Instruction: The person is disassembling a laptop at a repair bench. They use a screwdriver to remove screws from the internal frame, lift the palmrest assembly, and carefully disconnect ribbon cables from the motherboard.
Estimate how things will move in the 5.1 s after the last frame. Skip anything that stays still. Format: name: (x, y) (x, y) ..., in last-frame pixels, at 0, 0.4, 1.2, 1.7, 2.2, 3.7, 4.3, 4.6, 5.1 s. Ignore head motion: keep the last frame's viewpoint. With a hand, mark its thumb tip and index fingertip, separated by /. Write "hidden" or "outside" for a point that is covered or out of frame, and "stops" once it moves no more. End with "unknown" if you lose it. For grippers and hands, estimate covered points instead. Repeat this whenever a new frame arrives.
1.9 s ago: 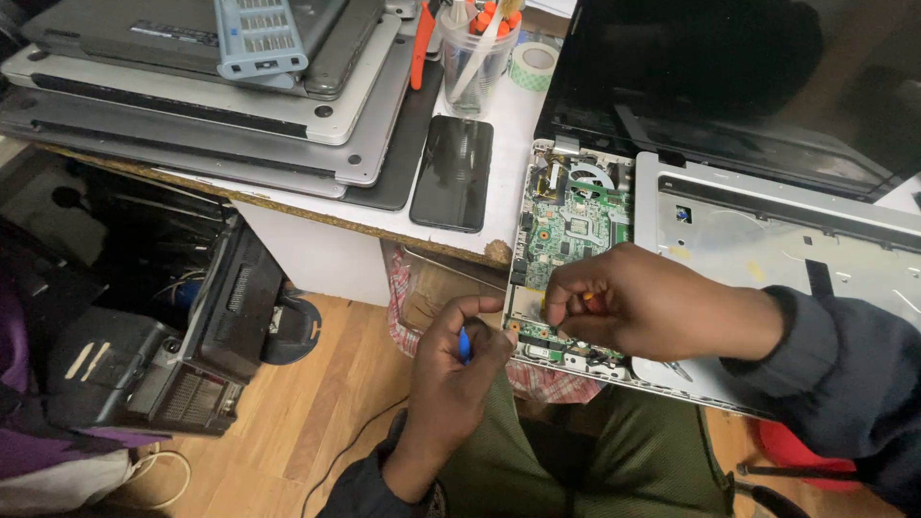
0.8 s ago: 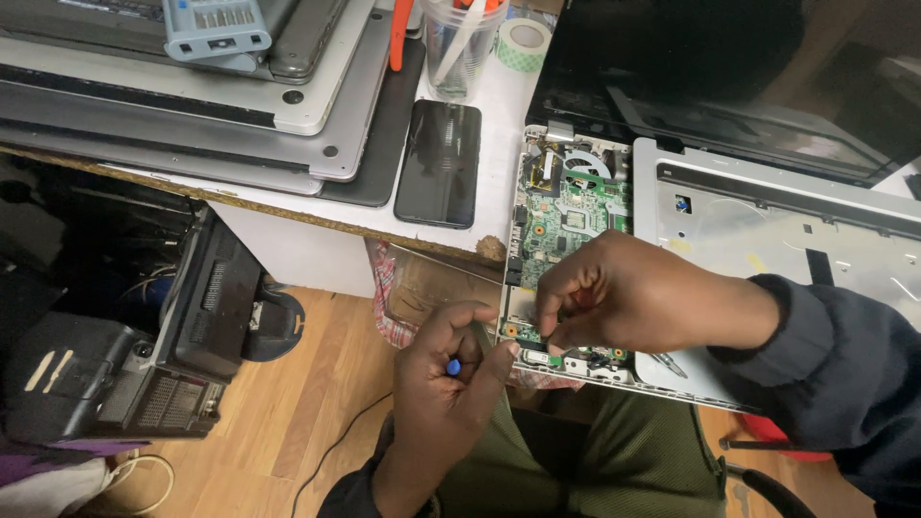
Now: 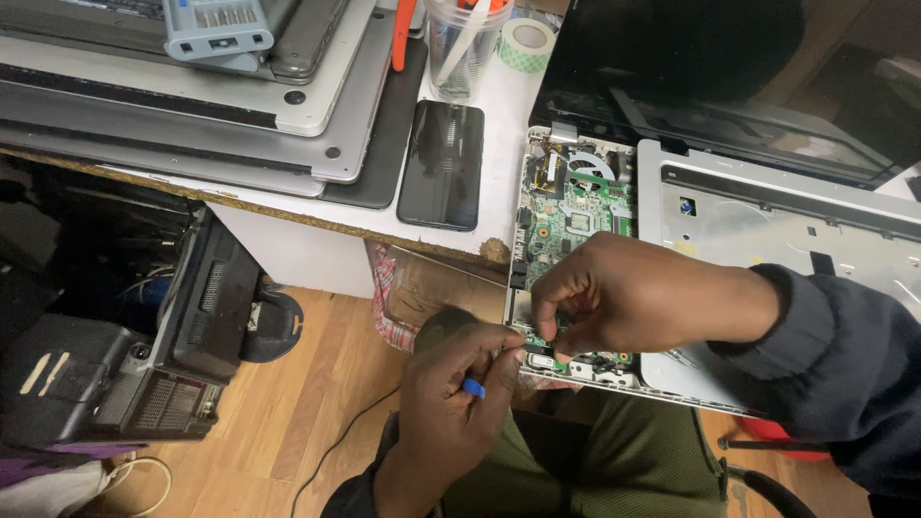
red and orange screwdriver: (656, 263) (698, 240) (632, 316) (617, 306) (602, 304) (590, 285) (596, 282) (595, 286) (586, 285)
small blue tool: (473, 388) (483, 386) (477, 376) (476, 376) (475, 375) (462, 368) stops
left hand: (517, 353)/(524, 347) (512, 354)/(536, 339) (515, 351)/(540, 342) (512, 352)/(537, 343) (514, 350)/(538, 337) (519, 349)/(528, 323) stops
right hand: (554, 358)/(547, 348) (663, 252)/(634, 206) (627, 325)/(617, 306) (610, 313)/(604, 290) (610, 320)/(559, 287) (628, 284)/(617, 295) (625, 301)/(620, 280) (607, 316)/(628, 295) (621, 294)/(611, 289)

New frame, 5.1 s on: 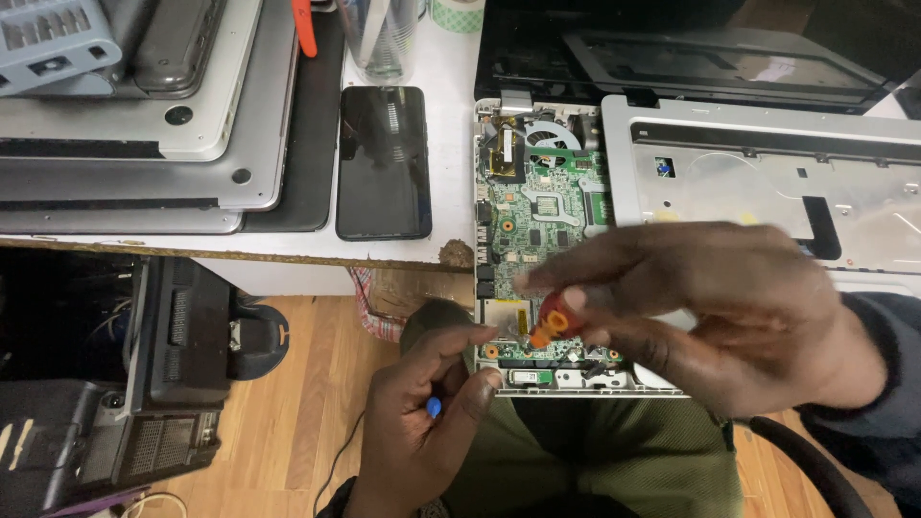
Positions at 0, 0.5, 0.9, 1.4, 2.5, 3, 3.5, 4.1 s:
red and orange screwdriver: (553, 319) (569, 309) (555, 324) (569, 309) (553, 311) (579, 318) (794, 279) outside
small blue tool: (433, 409) (433, 407) (433, 406) (434, 407) (433, 407) (437, 406) (443, 416) (473, 459)
left hand: (493, 374)/(500, 338) (492, 375)/(501, 336) (491, 373)/(502, 337) (490, 375)/(498, 339) (493, 373)/(497, 336) (489, 374)/(497, 340) (492, 382)/(496, 335) (525, 419)/(511, 360)
right hand: (595, 328)/(583, 320) (569, 355)/(590, 282) (597, 347)/(572, 312) (546, 352)/(603, 287) (554, 346)/(592, 298) (575, 359)/(612, 305) (792, 302)/(899, 224) outside

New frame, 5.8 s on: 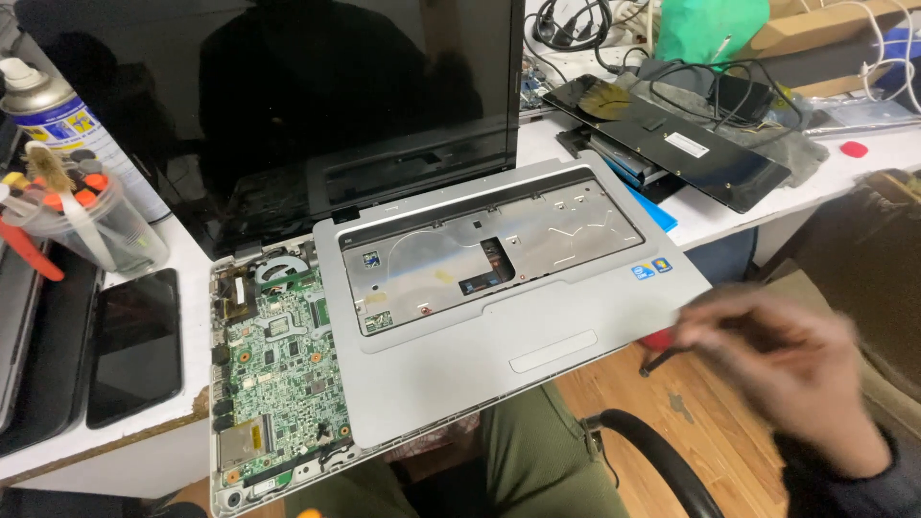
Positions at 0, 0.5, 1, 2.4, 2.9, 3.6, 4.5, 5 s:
red and orange screwdriver: hidden (328, 502) outside outside outside outside outside outside
white toothbrush: (79, 216) (79, 216) (77, 212) (327, 384) (322, 383) (319, 362) (316, 372) (332, 364)
right hand: (687, 341)/(687, 329) (357, 268)/(355, 255) (35, 174)/(41, 160) (251, 462)/(241, 476) (251, 460)/(253, 472) (273, 412)/(263, 448) (260, 449)/(234, 454) (256, 441)/(251, 463)

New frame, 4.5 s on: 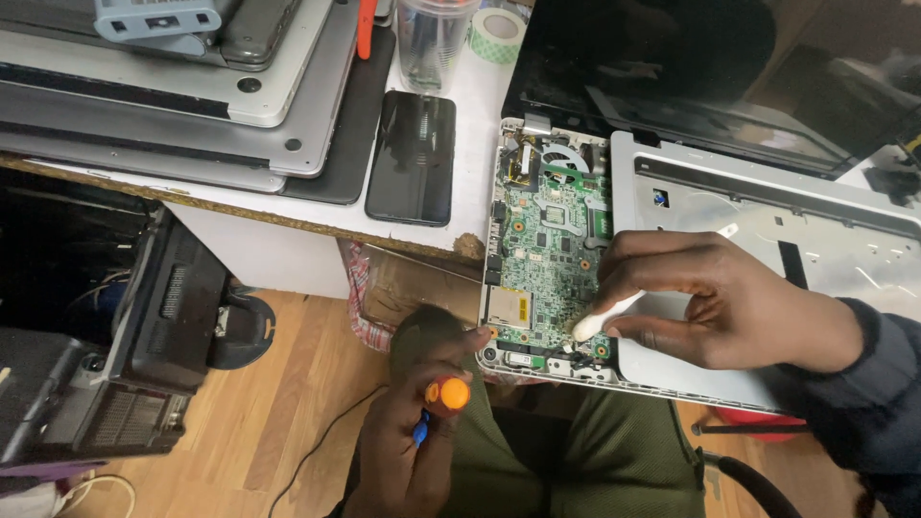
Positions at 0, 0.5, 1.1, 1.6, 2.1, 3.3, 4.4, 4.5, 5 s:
white toothbrush: (651, 285) (669, 286) (701, 259) (678, 280) (652, 290) (628, 294) (672, 285) (638, 304) (632, 305)
right hand: (610, 333)/(580, 322) (593, 321)/(572, 337) (623, 289)/(602, 297) (616, 304)/(590, 305) (575, 333)/(558, 347) (560, 333)/(549, 346) (584, 325)/(570, 340) (563, 336)/(550, 345) (554, 337)/(540, 346)

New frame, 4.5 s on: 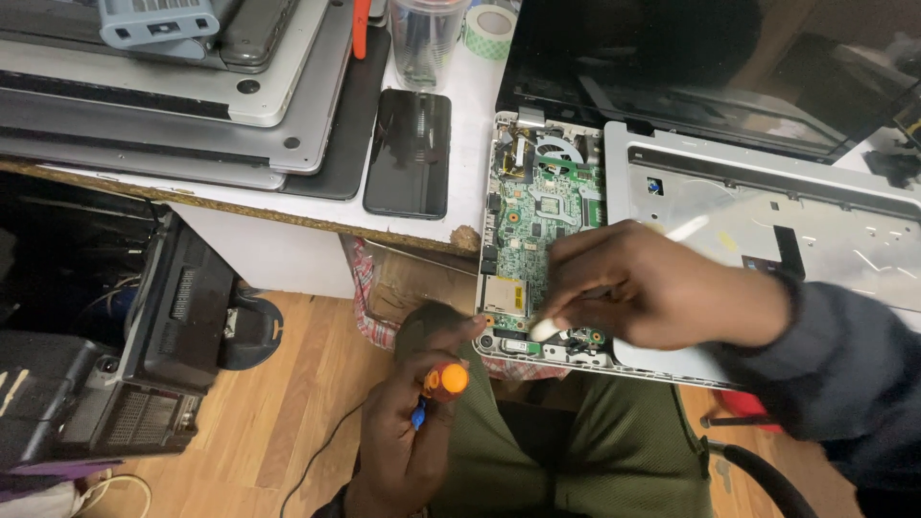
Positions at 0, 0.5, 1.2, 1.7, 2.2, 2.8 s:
white toothbrush: (619, 278) (610, 280) (650, 258) (648, 247) (612, 266) (625, 254)
left hand: (450, 381)/(470, 367) (449, 381)/(468, 373) (454, 378)/(471, 365) (458, 384)/(476, 353) (447, 385)/(472, 348) (444, 387)/(470, 361)
right hand: (552, 315)/(540, 325) (545, 318)/(531, 326) (578, 294)/(561, 307) (579, 293)/(561, 316) (563, 300)/(545, 318) (556, 301)/(543, 318)

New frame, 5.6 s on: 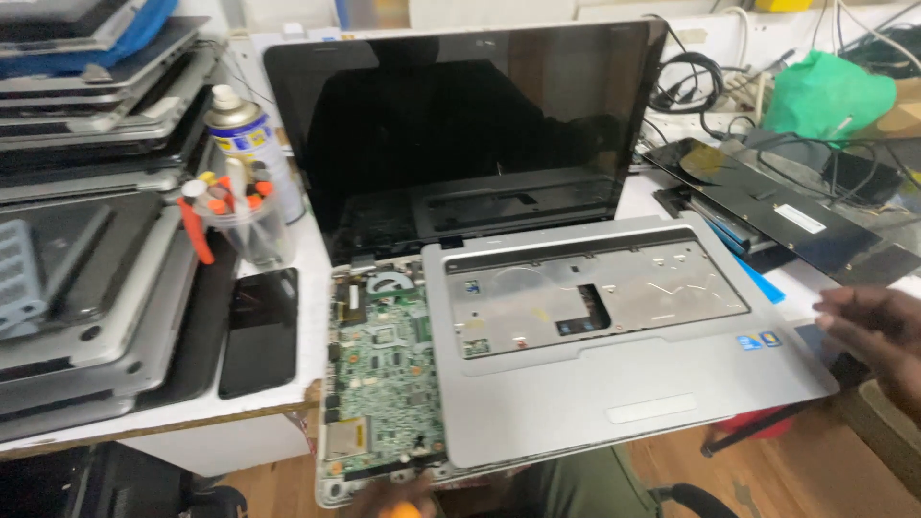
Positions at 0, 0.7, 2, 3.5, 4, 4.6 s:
red and orange screwdriver: (404, 511) (403, 391) (163, 304) (249, 324) (347, 343) (619, 320)
small blue tool: hidden (392, 429) (185, 344) (242, 354) (317, 382) (590, 336)
silver laptop palmrest: (607, 338) (608, 335) (499, 209) (538, 202) (507, 213) (448, 226)
left hand: (429, 470)/(423, 497) (431, 398)/(430, 384) (228, 282)/(228, 252) (289, 330)/(303, 313) (356, 371)/(320, 403) (605, 347)/(587, 364)
right hand: (820, 317)/(826, 295) (813, 380)/(783, 337) (737, 174)/(707, 203) (727, 166)/(693, 196) (717, 186)/(716, 195) (736, 185)/(740, 207)

